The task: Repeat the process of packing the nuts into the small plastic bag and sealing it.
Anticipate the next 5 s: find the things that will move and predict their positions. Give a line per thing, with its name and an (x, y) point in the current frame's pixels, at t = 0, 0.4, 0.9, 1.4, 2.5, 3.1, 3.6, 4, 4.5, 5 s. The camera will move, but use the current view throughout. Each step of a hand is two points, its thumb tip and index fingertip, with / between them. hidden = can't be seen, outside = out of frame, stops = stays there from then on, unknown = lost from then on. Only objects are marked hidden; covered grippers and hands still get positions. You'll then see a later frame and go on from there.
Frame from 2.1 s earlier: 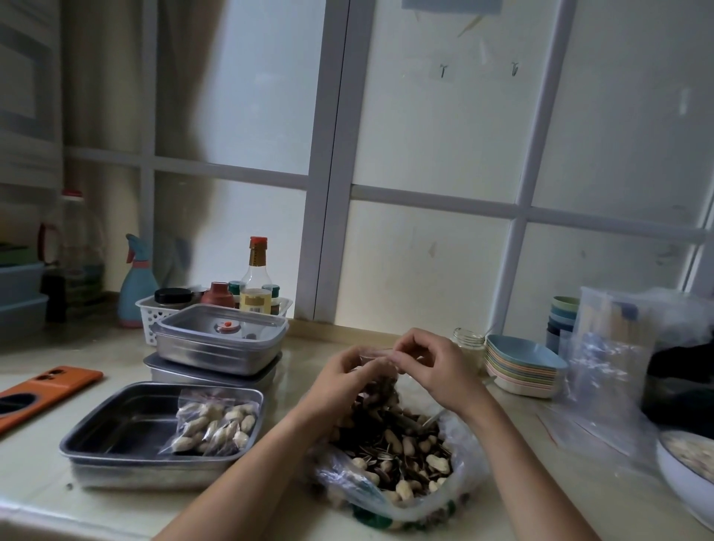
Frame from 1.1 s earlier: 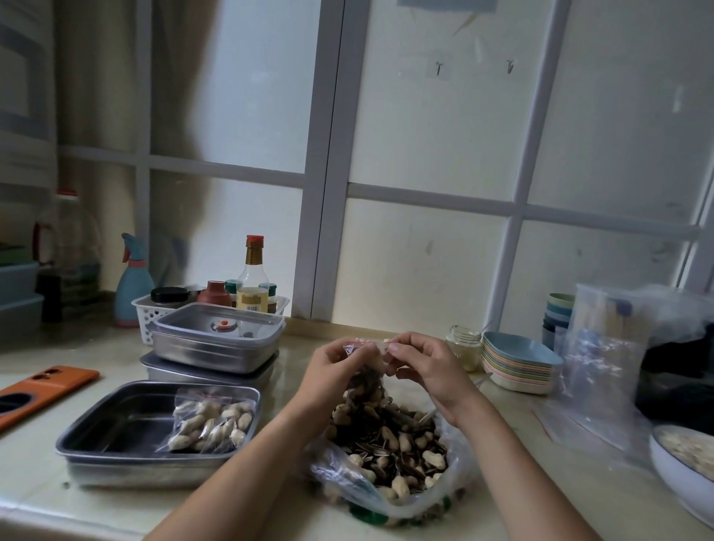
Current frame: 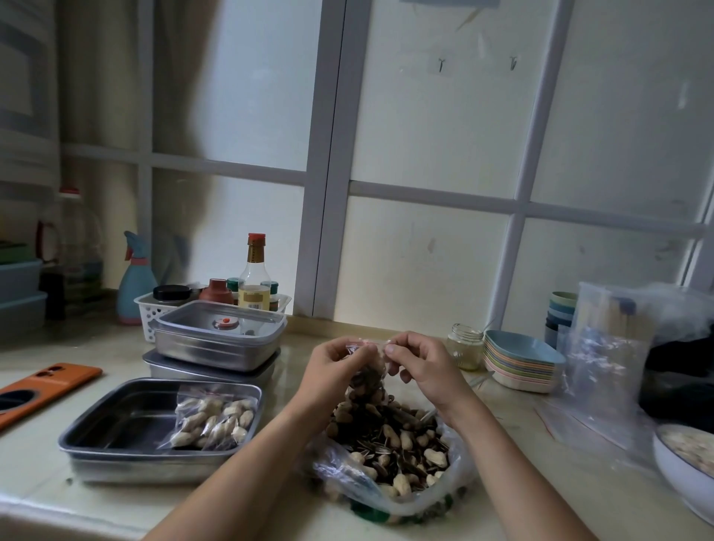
right hand: (387, 348)/(383, 356) (382, 350)/(381, 356) (381, 352)/(381, 359) (380, 353)/(384, 360) (381, 349)/(381, 357) (382, 352)/(385, 361) (382, 353)/(387, 363) (388, 355)/(392, 366) (382, 356)/(382, 364) (396, 355)/(399, 364)

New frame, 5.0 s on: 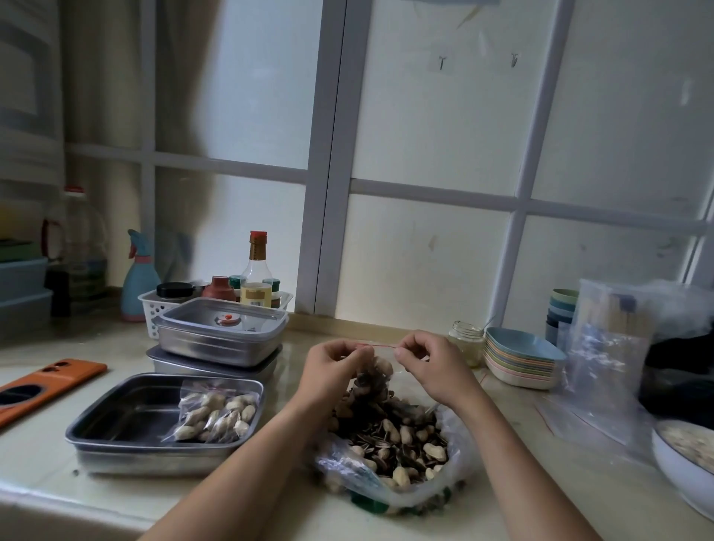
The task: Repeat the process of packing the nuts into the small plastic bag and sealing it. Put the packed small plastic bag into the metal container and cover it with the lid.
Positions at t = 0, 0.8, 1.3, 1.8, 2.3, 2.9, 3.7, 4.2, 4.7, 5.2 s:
small zip bag packed with nuts: (371, 377) (379, 355) (281, 388) (163, 411) (168, 417) (163, 413) stops
small clear zip bag with red seal: hidden hidden hidden hidden hidden (391, 365) (393, 359) (388, 357) (377, 357) (375, 361)
left hand: (370, 348)/(373, 358) (381, 369)/(379, 333) (285, 383)/(288, 371) (157, 381)/(158, 385) (164, 379)/(170, 386) (359, 374)/(371, 368) (358, 357)/(368, 353) (373, 342)/(374, 341) (374, 352)/(364, 341) (369, 344)/(370, 340)
right hand: (396, 351)/(399, 360) (407, 332)/(396, 329) (343, 394)/(333, 369) (246, 449)/(246, 424) (240, 448)/(236, 433) (429, 365)/(409, 360) (424, 345)/(425, 347) (420, 337)/(411, 345) (387, 332)/(390, 340) (380, 353)/(379, 347)

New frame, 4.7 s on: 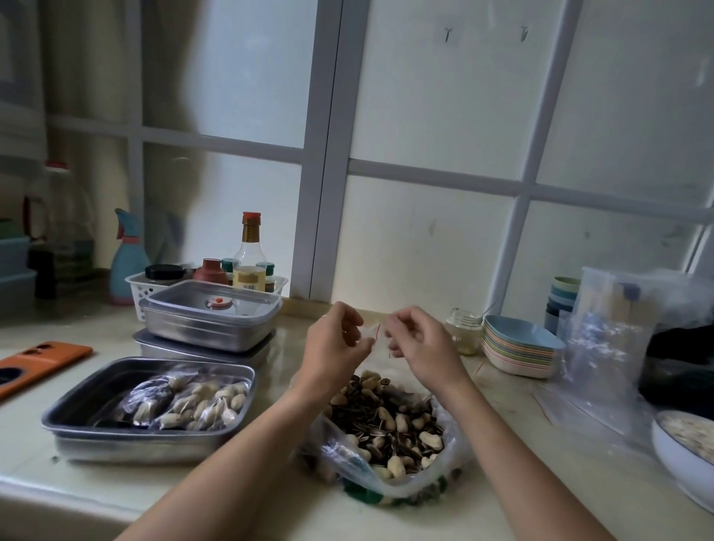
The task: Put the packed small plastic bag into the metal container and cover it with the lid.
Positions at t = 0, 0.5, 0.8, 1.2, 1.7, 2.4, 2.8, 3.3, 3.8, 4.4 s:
small clear zip bag with red seal: (374, 344) (371, 348) (382, 349) (378, 349) (379, 354) (380, 348) (353, 340) (350, 351) (351, 351) (355, 344)
long-handled metal ladle: hidden hidden hidden hidden hidden hidden (448, 378) (444, 355) (447, 334) (439, 336)
left hand: (371, 339)/(360, 327) (365, 330)/(367, 326) (386, 344)/(384, 330) (370, 344)/(378, 324) (397, 359)/(383, 326) (400, 348)/(383, 338) (362, 330)/(355, 339) (366, 351)/(340, 346) (348, 350)/(342, 342) (352, 346)/(346, 340)
right hand: (384, 318)/(387, 326) (377, 340)/(375, 333) (388, 327)/(390, 326) (388, 338)/(386, 330) (387, 334)/(386, 337) (393, 328)/(374, 330) (461, 351)/(466, 360) (455, 335)/(454, 338) (446, 306)/(449, 328) (443, 314)/(440, 337)

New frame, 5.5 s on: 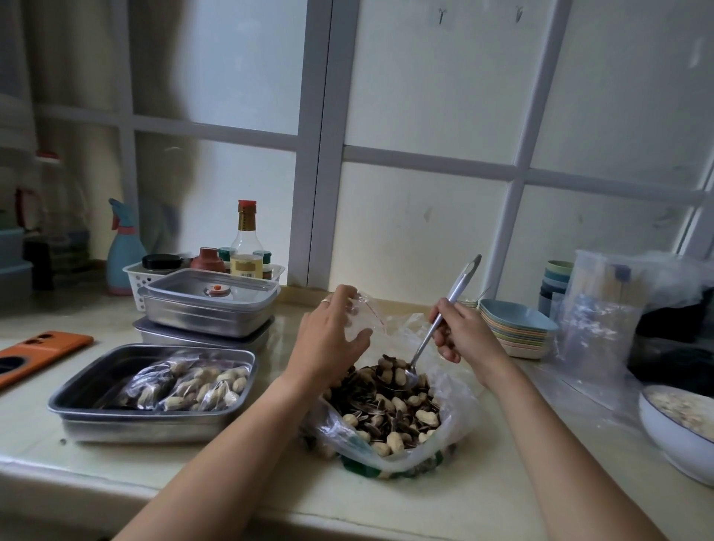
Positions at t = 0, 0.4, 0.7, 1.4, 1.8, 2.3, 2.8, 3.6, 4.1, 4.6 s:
small clear zip bag with red seal: (366, 319) (378, 344) (378, 350) (374, 358) (378, 351) (373, 337) (380, 346) (367, 344) (359, 336) (358, 357)
long-handled metal ladle: (438, 320) (464, 318) (469, 315) (449, 304) (447, 292) (441, 259) (428, 261) (386, 239) (450, 262) (425, 323)
left hand: (370, 328)/(356, 298) (391, 358)/(376, 324) (391, 356)/(391, 326) (401, 375)/(386, 348) (396, 372)/(386, 340) (395, 351)/(386, 343) (409, 367)/(393, 337) (400, 341)/(385, 335) (378, 319)/(376, 314) (383, 355)/(372, 340)
right hand: (440, 302)/(430, 322) (472, 298)/(461, 314) (478, 294)/(465, 312) (455, 283)/(443, 307) (453, 267)/(442, 294) (441, 232)/(436, 264) (424, 238)/(422, 269) (376, 227)/(385, 239) (449, 237)/(443, 261) (417, 309)/(414, 325)

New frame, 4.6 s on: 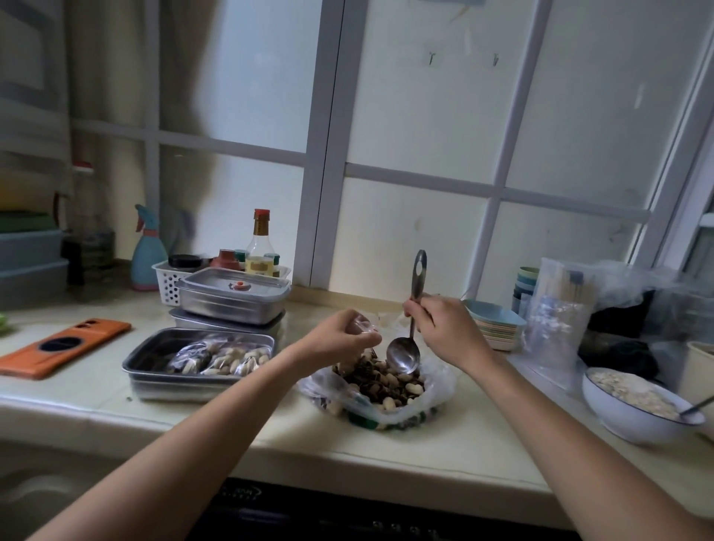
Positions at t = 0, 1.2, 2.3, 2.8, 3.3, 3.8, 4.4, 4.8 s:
small clear zip bag with red seal: (359, 340) (360, 341) (379, 338) (378, 344) (374, 342) (366, 333) (377, 324) (367, 321)
long-handled metal ladle: (414, 312) (452, 319) (419, 258) (403, 263) (417, 262) (425, 343) (418, 356) (418, 356)
left hand: (380, 338)/(371, 328) (378, 351)/(370, 337) (406, 334)/(379, 309) (401, 332)/(376, 304) (398, 334)/(374, 303) (388, 333)/(368, 330) (383, 335)/(371, 304) (380, 327)/(374, 308)
right hand: (408, 301)/(405, 314) (459, 303)/(448, 324) (414, 246)/(415, 264) (393, 256)/(397, 266) (410, 254)/(408, 266) (428, 329)/(426, 346) (380, 298)/(376, 309) (367, 293)/(381, 307)

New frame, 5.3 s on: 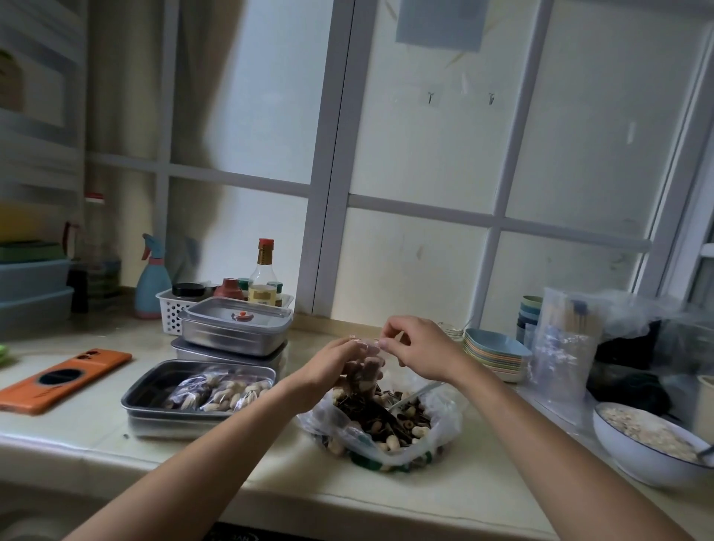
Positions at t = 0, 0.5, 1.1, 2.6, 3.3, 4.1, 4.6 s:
small clear zip bag with red seal: (366, 367) (360, 360) (349, 361) (361, 352) (376, 369) stops
long-handled metal ladle: (424, 390) (424, 390) (423, 385) (439, 361) (443, 317) (409, 294) (423, 292)
left hand: (367, 346)/(381, 353) (359, 365)/(362, 358) (362, 348)/(360, 353) (365, 351)/(360, 365) (396, 372)/(385, 376) (405, 366)/(392, 373) (403, 369)/(395, 360)
right hand: (379, 339)/(385, 345) (413, 341)/(417, 348) (437, 362)/(445, 374) (451, 339)/(442, 357) (465, 294)/(450, 309) (404, 274)/(403, 282) (421, 270)/(419, 277)

